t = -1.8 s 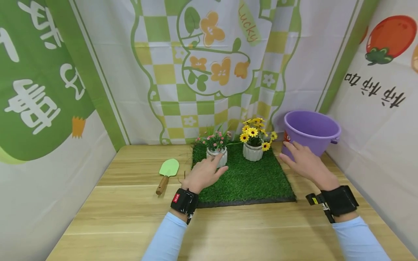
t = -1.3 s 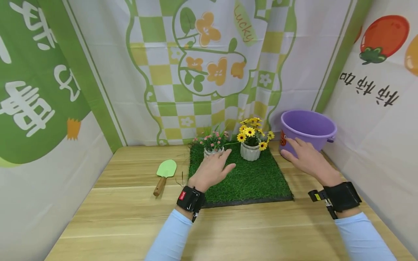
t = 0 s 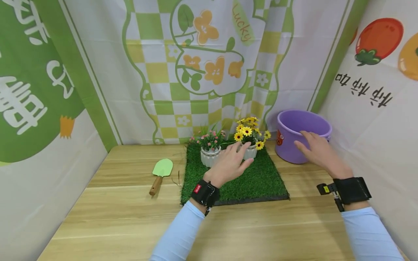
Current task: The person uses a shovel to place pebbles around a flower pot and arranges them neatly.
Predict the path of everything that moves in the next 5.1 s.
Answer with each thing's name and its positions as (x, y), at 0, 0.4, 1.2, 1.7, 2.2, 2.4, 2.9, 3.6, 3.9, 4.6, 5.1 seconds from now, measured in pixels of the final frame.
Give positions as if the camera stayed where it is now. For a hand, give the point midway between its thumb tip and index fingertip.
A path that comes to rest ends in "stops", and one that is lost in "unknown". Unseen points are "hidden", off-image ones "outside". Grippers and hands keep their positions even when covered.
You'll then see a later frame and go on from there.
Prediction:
left hand: (244, 150) (257, 150) (279, 148) (276, 141) (276, 140) (276, 140) (278, 141) (275, 137) (274, 140) (278, 141) (279, 142)
right hand: (290, 137) (296, 135) (325, 129) (331, 130) (335, 132) (333, 133) (329, 132) (321, 132) (318, 130) (315, 133) (314, 135)

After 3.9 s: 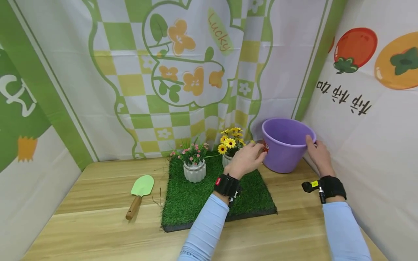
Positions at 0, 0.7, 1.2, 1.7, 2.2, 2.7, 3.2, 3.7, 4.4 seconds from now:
left hand: (259, 150) (262, 151) (263, 152) (265, 154) (266, 153) (265, 157) (264, 161) (263, 164) (263, 164)
right hand: (302, 138) (299, 141) (298, 143) (297, 146) (296, 148) stops

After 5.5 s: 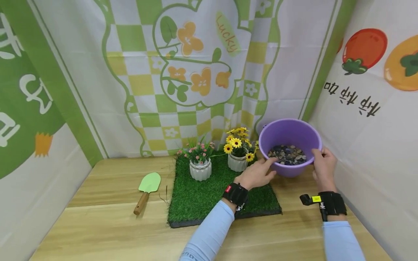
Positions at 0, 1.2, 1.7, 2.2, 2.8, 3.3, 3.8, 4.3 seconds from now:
purple bucket of pebbles: (290, 146) (301, 152) (306, 158) (309, 170) (314, 181) (316, 188) (311, 192) (308, 195)
left hand: (270, 165) (265, 162) (260, 154) (263, 160) (266, 169) (267, 177) (262, 181) (259, 184)
right hand: (306, 153) (323, 156) (330, 161) (335, 172) (343, 185) (345, 194) (338, 195) (334, 201)

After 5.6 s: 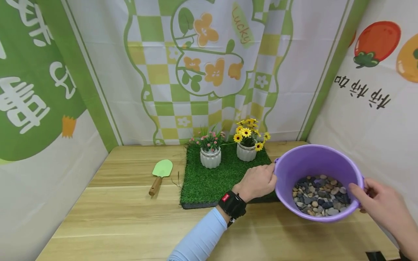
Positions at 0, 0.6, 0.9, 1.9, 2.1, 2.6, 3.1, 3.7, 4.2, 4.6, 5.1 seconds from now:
purple bucket of pebbles: (317, 183) (317, 182) (316, 182) (317, 181) (317, 182) (313, 182) stops
right hand: (342, 190) (343, 186) (344, 183) (339, 158) (333, 153) (319, 151) (317, 152) (315, 151) (315, 152) (318, 154) (313, 155)

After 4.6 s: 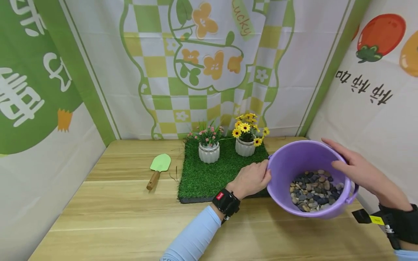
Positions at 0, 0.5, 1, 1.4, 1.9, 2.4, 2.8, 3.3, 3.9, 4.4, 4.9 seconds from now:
left hand: (262, 169) (259, 171) (251, 170) (231, 168) (210, 163) (186, 159) (175, 161) (167, 168) (162, 173) (158, 172) (152, 176)
right hand: (316, 151) (312, 151) (309, 151) (308, 150) (309, 151) (309, 151) (311, 150) (310, 150) (307, 149) stops

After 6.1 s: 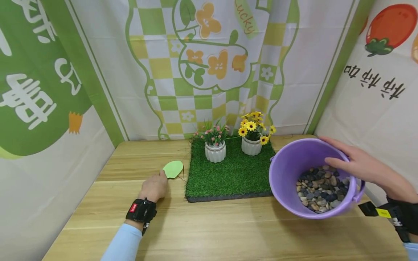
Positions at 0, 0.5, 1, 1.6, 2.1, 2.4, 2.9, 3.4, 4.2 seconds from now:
green shovel with wooden handle: (167, 175) (166, 176) (169, 177) (178, 174) (205, 171) (214, 171) (228, 173) (246, 176) (265, 188)
left hand: (158, 180) (159, 181) (165, 184) (175, 181) (196, 178) (202, 178) (216, 179) (232, 182) (251, 194)

